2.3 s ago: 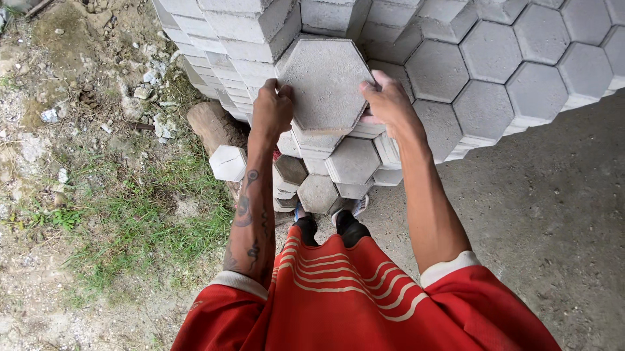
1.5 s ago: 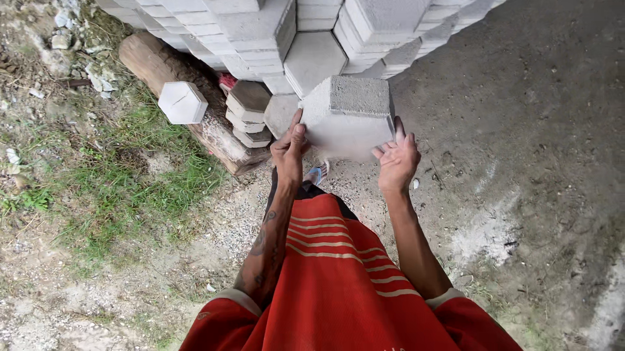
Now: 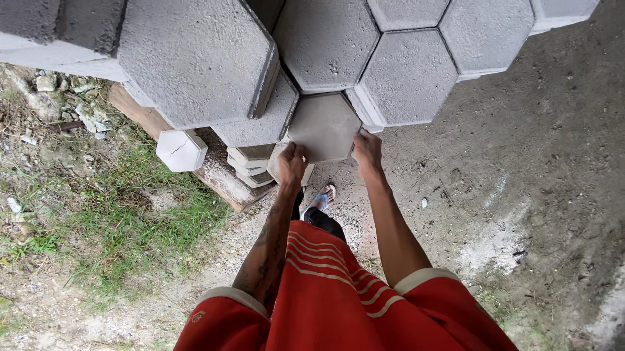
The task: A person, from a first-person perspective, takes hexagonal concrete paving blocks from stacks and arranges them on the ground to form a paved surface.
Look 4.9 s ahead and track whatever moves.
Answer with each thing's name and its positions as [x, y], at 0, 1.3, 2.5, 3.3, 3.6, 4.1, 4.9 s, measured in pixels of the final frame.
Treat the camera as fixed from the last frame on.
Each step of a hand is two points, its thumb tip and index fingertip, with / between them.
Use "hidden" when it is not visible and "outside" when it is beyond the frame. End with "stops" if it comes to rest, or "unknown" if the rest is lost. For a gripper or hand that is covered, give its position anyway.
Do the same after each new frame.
grey hexagonal concrete paver: [195, 59] [195, 59] [225, 100] [363, 224] [389, 232] [342, 226] [325, 155]
left hand: [303, 149]/[307, 150] [183, 165]/[187, 153] [164, 126]/[153, 102] [294, 285]/[307, 245] [336, 273]/[339, 247] [310, 245]/[304, 229] [295, 171]/[288, 162]
right hand: [355, 136]/[350, 136] [329, 140]/[326, 121] [263, 104]/[288, 74] [451, 254]/[422, 217] [465, 271]/[447, 234] [382, 231]/[381, 216] [356, 166]/[358, 163]

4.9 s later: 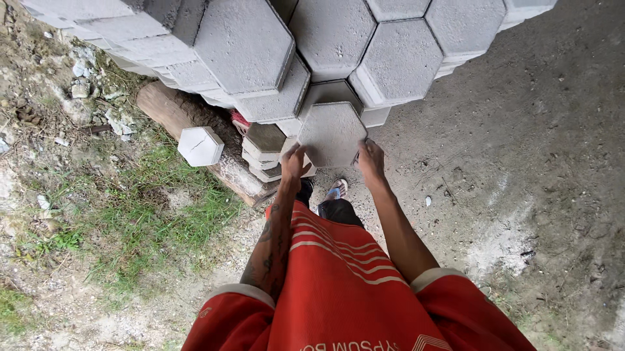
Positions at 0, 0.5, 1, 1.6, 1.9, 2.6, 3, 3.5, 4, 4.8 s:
grey hexagonal concrete paver: [331, 135] [332, 113] [330, 114] [332, 111] [331, 111] [335, 128] [332, 131] [333, 135] [329, 119] [330, 111]
left hand: [305, 145]/[299, 140] [313, 134]/[312, 136] [305, 132]/[307, 136] [305, 127]/[309, 132] [317, 139]/[315, 145] [312, 149]/[296, 141] [318, 154]/[309, 144] [307, 146]/[297, 141] [310, 135]/[310, 140] [310, 129]/[300, 124]
right hand: [358, 140]/[360, 140] [363, 122]/[359, 121] [362, 125]/[362, 122] [361, 116]/[369, 110] [355, 124]/[359, 123] [356, 156]/[357, 157] [365, 137]/[366, 145] [361, 149]/[366, 150] [356, 125]/[353, 127] [359, 114]/[358, 116]

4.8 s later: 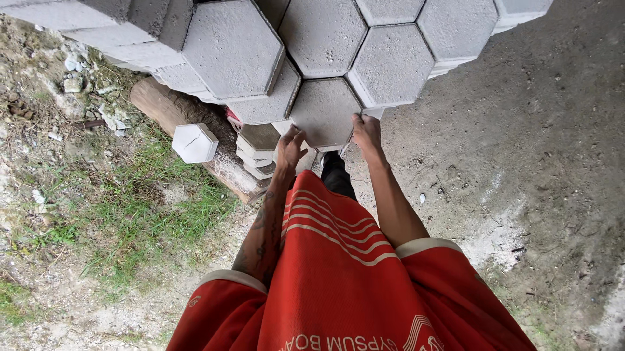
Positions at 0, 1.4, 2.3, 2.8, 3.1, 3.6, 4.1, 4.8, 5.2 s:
grey hexagonal concrete paver: [325, 112] [322, 96] stops
grey hexagonal concrete paver: [232, 49] [240, 75] [364, 167] [337, 143] [332, 134] [333, 111] [332, 111] [332, 119] [339, 127]
left hand: [304, 131]/[294, 125] [211, 111]/[191, 95] [322, 190]/[322, 176] [311, 151]/[301, 139] [303, 146]/[283, 135] [305, 132]/[311, 130] [306, 128]/[307, 124] [300, 137]/[287, 131] [322, 156]/[299, 149]
right hand: [354, 116]/[354, 116] [239, 57]/[255, 43] [432, 183]/[412, 164] [375, 142]/[377, 135] [371, 135]/[373, 129] [367, 118]/[364, 122] [366, 117]/[361, 121] [365, 138]/[370, 139] [379, 133]/[387, 127]

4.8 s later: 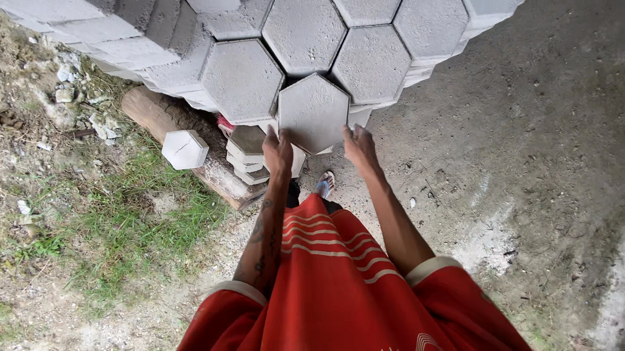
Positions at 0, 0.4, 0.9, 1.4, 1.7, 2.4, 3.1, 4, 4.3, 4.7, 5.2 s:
left hand: [283, 130]/[271, 125] [303, 145]/[281, 140] [294, 142]/[288, 138] [285, 131]/[277, 133] [278, 128]/[284, 129] [282, 119]/[289, 126] [358, 143]/[345, 147] [611, 51]/[592, 50] outside outside outside
right hand: [344, 128]/[350, 132] [357, 123]/[366, 120] [349, 131]/[351, 130] [339, 125]/[339, 134] [335, 125]/[334, 136] [341, 113]/[338, 125] [411, 131]/[405, 132] outside/[616, 66] outside outside outside

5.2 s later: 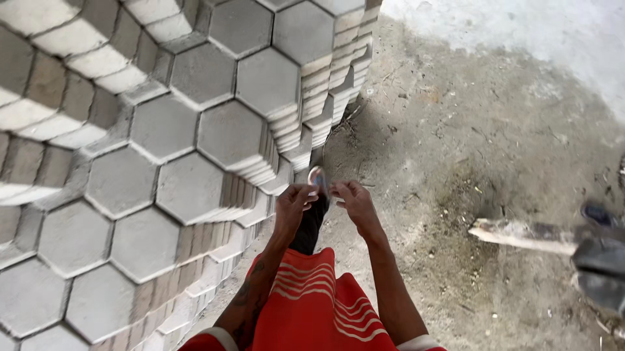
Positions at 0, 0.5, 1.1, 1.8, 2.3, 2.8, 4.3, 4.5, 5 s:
left hand: [311, 186]/[314, 189] [239, 228]/[246, 238] [269, 39]/[274, 45] outside outside outside outside outside outside
right hand: [337, 183]/[332, 187] [271, 253]/[268, 246] [302, 32]/[298, 37] outside outside outside outside outside outside

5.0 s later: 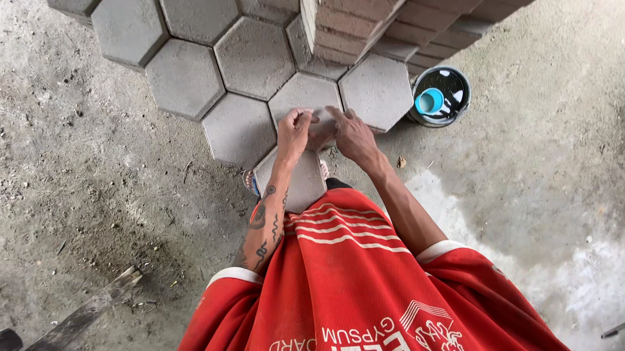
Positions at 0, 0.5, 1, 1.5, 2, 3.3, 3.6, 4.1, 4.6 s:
pinkish-grey hexagonal concrete paver: [298, 179] [298, 179] [298, 179] [284, 178] [288, 186] [269, 160] [286, 193] [286, 176] [293, 176]
left hand: [310, 113]/[315, 113] [294, 137]/[297, 134] [254, 177]/[246, 177] [270, 175]/[265, 183] [272, 189]/[266, 192] [248, 171]/[241, 176] [265, 205]/[257, 200] [265, 184]/[257, 175] [273, 143]/[280, 131]
right hand: [341, 125]/[327, 108] [346, 142]/[339, 141] [314, 185]/[319, 170] [308, 181]/[321, 173] [309, 188]/[317, 187] [298, 168]/[308, 159] [312, 195]/[328, 189] [309, 176]/[322, 170] [316, 152]/[339, 136]

